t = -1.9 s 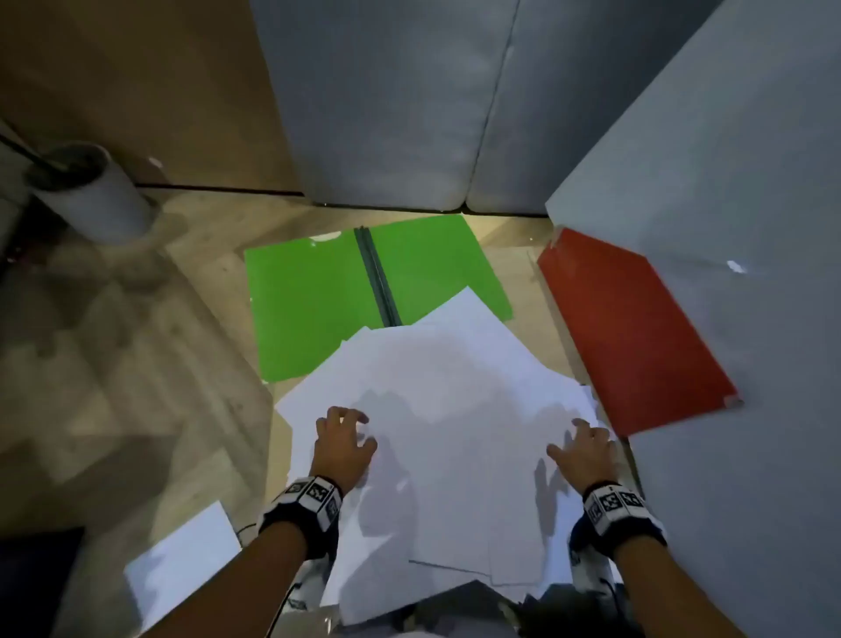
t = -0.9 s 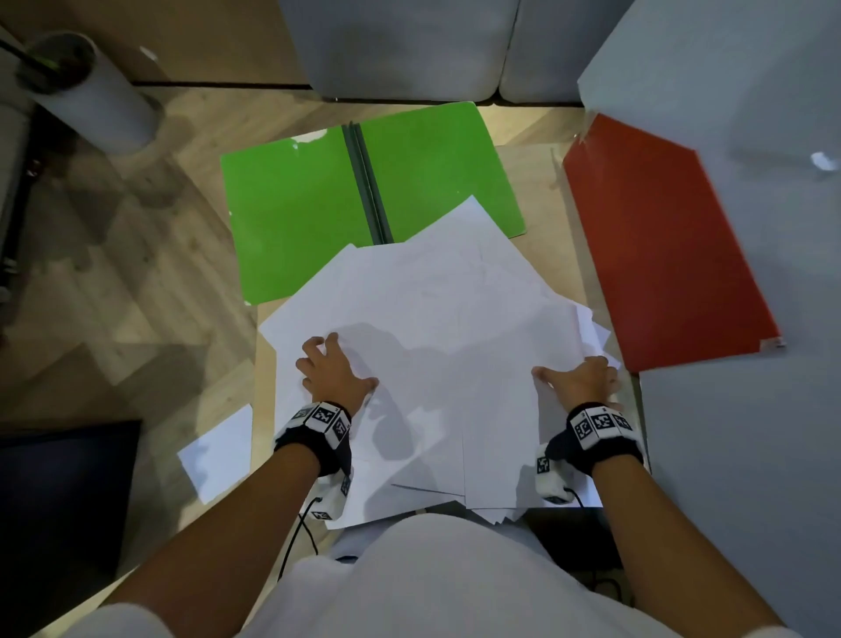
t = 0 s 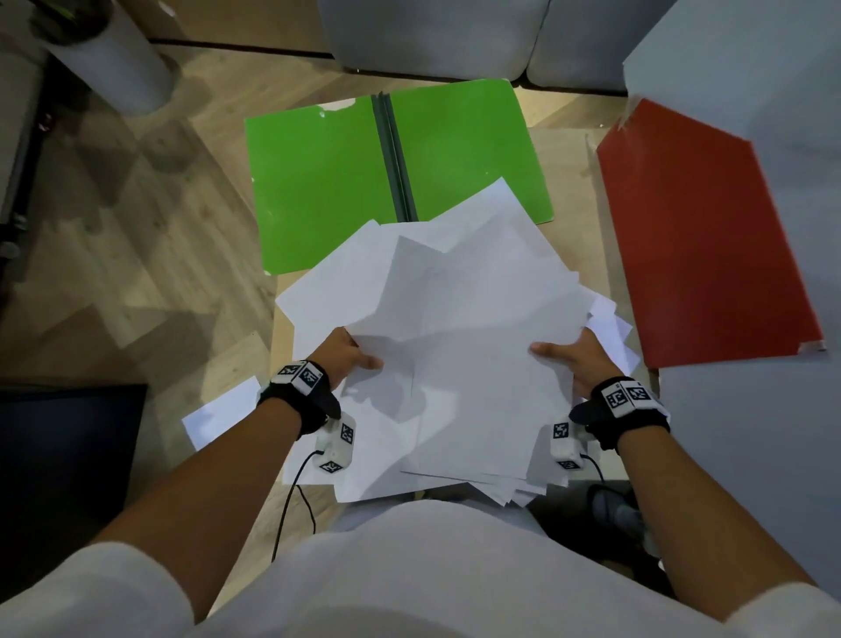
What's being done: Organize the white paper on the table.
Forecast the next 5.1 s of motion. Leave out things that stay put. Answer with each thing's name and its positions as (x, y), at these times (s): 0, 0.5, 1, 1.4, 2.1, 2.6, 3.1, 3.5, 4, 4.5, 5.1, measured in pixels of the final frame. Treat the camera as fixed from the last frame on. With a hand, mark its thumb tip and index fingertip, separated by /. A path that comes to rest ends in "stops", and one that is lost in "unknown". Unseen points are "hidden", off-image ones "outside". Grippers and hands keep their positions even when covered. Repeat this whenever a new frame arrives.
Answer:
stack of white paper sheets: (460, 349) (451, 348) (450, 347) (453, 348) (444, 347) (444, 329) (454, 338) (460, 327) (471, 251) (469, 246) (467, 260)
left hand: (385, 371)/(390, 349) (370, 322)/(377, 330) (390, 330)/(368, 312) (337, 318)/(298, 278) (316, 262)/(325, 233) (390, 267)/(393, 239) (386, 291)/(363, 288) (421, 294)/(408, 281) (419, 295)/(401, 261) (392, 271)/(393, 254) (405, 270)/(400, 238)
right hand: (530, 347)/(541, 322) (516, 329)/(533, 323) (519, 320)/(529, 301) (531, 327)/(543, 316) (571, 330)/(572, 321) (532, 318)/(535, 310) (524, 322)/(532, 306) (493, 324)/(510, 299) (524, 287)/(536, 255) (510, 271)/(540, 296) (536, 262)/(537, 220)

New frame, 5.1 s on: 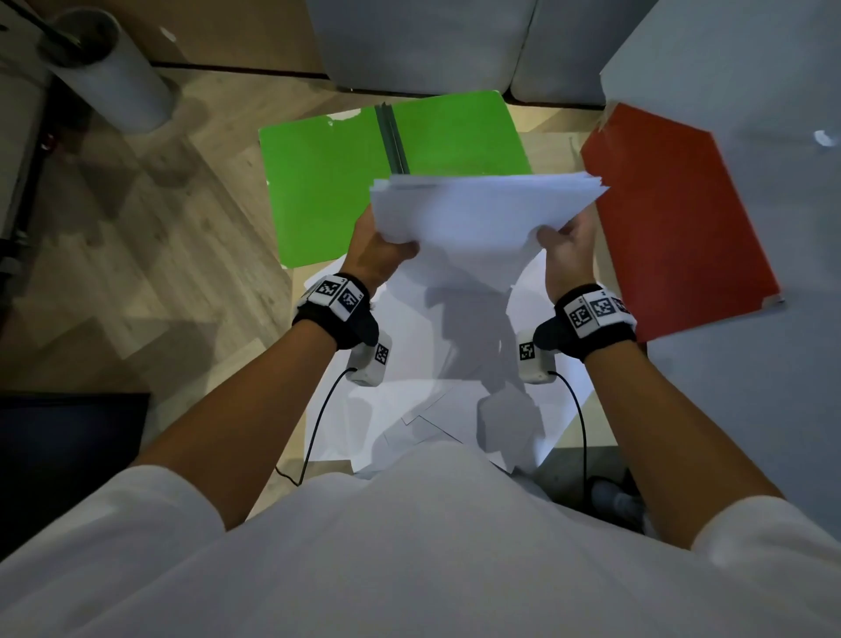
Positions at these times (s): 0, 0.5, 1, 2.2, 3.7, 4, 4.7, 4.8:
stack of white paper sheets: (476, 237) (470, 216) (479, 278) (473, 301) (462, 240) (466, 270) (471, 252) (469, 258)
left hand: (420, 249)/(414, 222) (420, 249)/(418, 230) (367, 303)/(348, 285) (380, 340)/(373, 322) (350, 212)/(357, 192) (379, 259)/(380, 241) (408, 260)/(403, 256) (413, 270)/(410, 262)
right hand: (535, 239)/(535, 201) (505, 247)/(506, 234) (512, 292)/(517, 278) (522, 315)/(526, 298) (551, 315)/(541, 325) (546, 279)/(552, 287) (601, 229)/(548, 231) (536, 241)/(524, 247)

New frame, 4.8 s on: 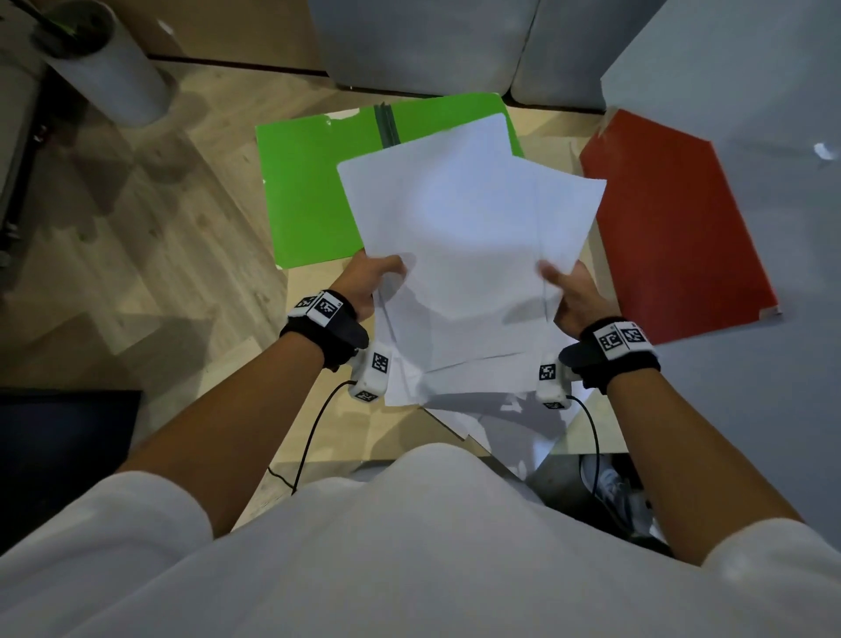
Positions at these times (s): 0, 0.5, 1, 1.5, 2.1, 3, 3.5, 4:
stack of white paper sheets: (467, 263) (467, 212) (463, 228) (438, 248) (398, 304) (387, 296) (401, 298) (418, 287)
left hand: (409, 273)/(407, 265) (408, 238)/(408, 202) (410, 248)/(410, 218) (406, 275)/(404, 253) (354, 311)/(343, 301) (334, 312)/(332, 297) (345, 315)/(346, 297) (337, 311)/(337, 295)
right hand: (534, 248)/(522, 252) (523, 229)/(535, 211) (503, 250)/(500, 232) (495, 270)/(491, 242) (570, 363)/(627, 370) (501, 319)/(577, 288) (511, 309)/(560, 310) (523, 293)/(536, 276)

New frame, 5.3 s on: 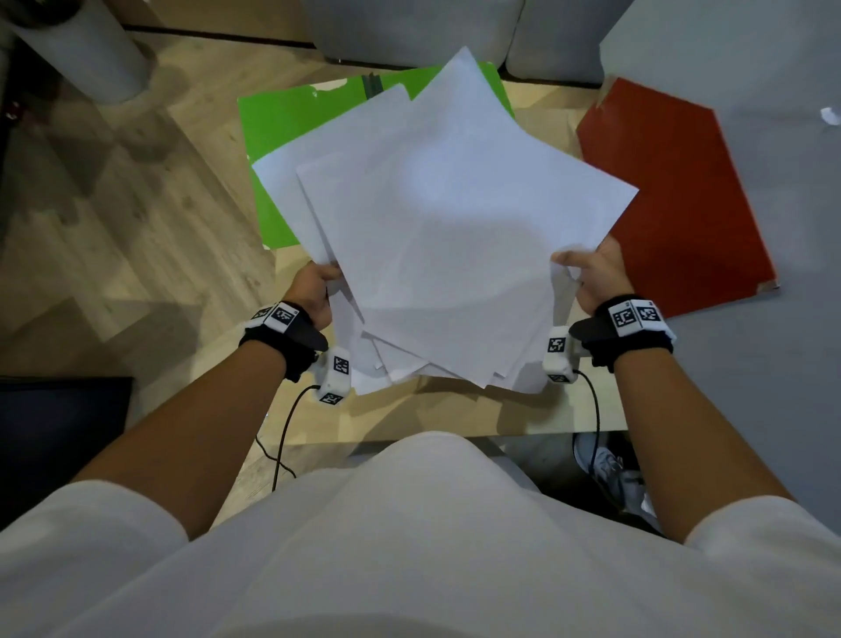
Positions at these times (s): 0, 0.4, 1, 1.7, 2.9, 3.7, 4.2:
stack of white paper sheets: (444, 237) (434, 298) (435, 298) (419, 257) (444, 124) (449, 198) (441, 207)
left hand: (343, 274)/(365, 262) (369, 298)/(365, 298) (394, 295)/(381, 293) (388, 271)/(382, 260) (394, 175)/(372, 145) (390, 210)/(371, 161) (382, 219)/(375, 184)
right hand: (551, 262)/(560, 230) (532, 304)/(527, 270) (502, 268)/(517, 240) (507, 260)/(507, 256) (514, 172)/(545, 165) (512, 221)/(514, 189) (494, 231)/(493, 218)

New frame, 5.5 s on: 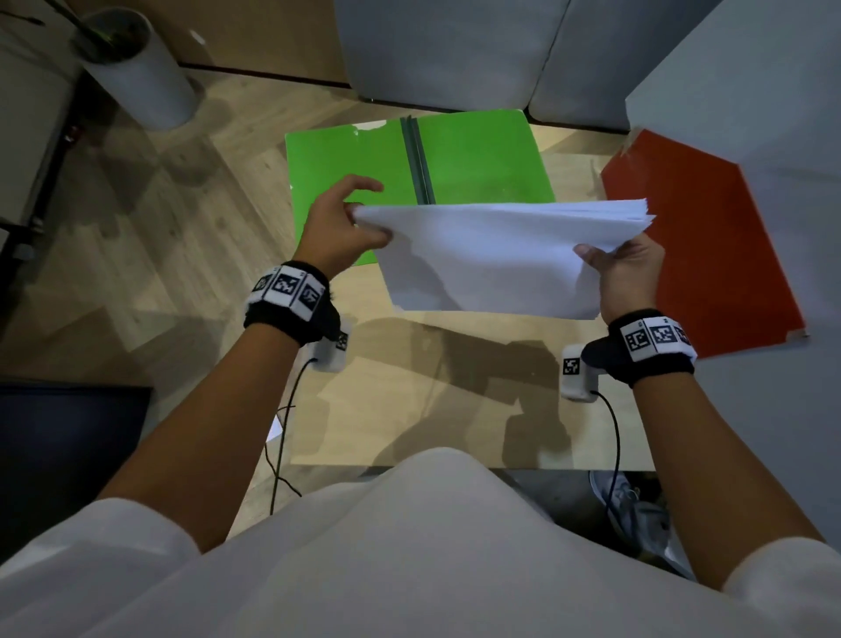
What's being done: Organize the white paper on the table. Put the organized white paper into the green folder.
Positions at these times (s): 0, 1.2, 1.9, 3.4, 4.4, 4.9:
stack of white paper sheets: (497, 257) (473, 275) (474, 262) (485, 239) (475, 278) (476, 284)
green folder: (419, 175) (419, 175) (419, 175) (419, 175) (419, 177) (409, 194)
left hand: (390, 240)/(387, 195) (386, 284)/(385, 250) (394, 269)/(397, 235) (428, 264)/(413, 227) (326, 236)/(300, 225) (311, 276)/(294, 267)
right hand: (575, 251)/(588, 227) (564, 281)/(566, 263) (548, 311)/(554, 285) (522, 269)/(526, 251) (506, 291)/(510, 262) (509, 298)/(514, 268)

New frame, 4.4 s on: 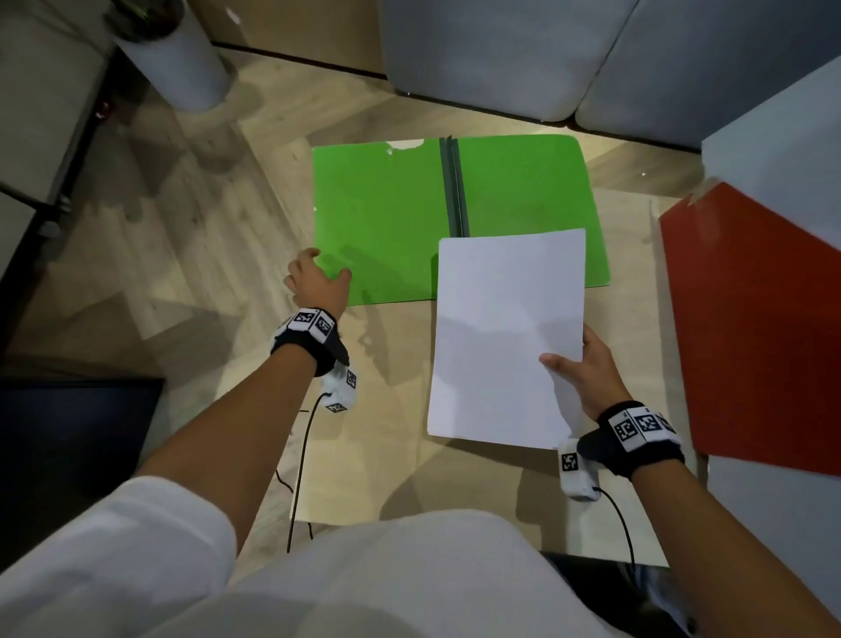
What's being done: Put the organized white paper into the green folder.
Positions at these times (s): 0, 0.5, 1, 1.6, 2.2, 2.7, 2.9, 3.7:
stack of white paper sheets: (507, 337) (507, 342) (521, 372) (513, 370) (547, 375) hidden hidden hidden
green folder: (455, 214) (442, 232) (419, 353) (423, 375) (502, 367) (524, 368) (519, 369) (442, 298)
left hand: (346, 272)/(320, 256) (328, 312)/(310, 298) (302, 415)/(288, 388) (295, 426)/(276, 390) (532, 475)/(522, 391) (531, 436)/(525, 379) (483, 457)/(477, 386) (398, 395)/(395, 320)
right hand: (542, 357)/(549, 322) (544, 365)/(552, 330) (554, 400)/(561, 365) (550, 387)/(555, 357) (545, 368)/(580, 349) (577, 393)/(594, 336) (559, 419)/(570, 377) (466, 365)/(492, 310)

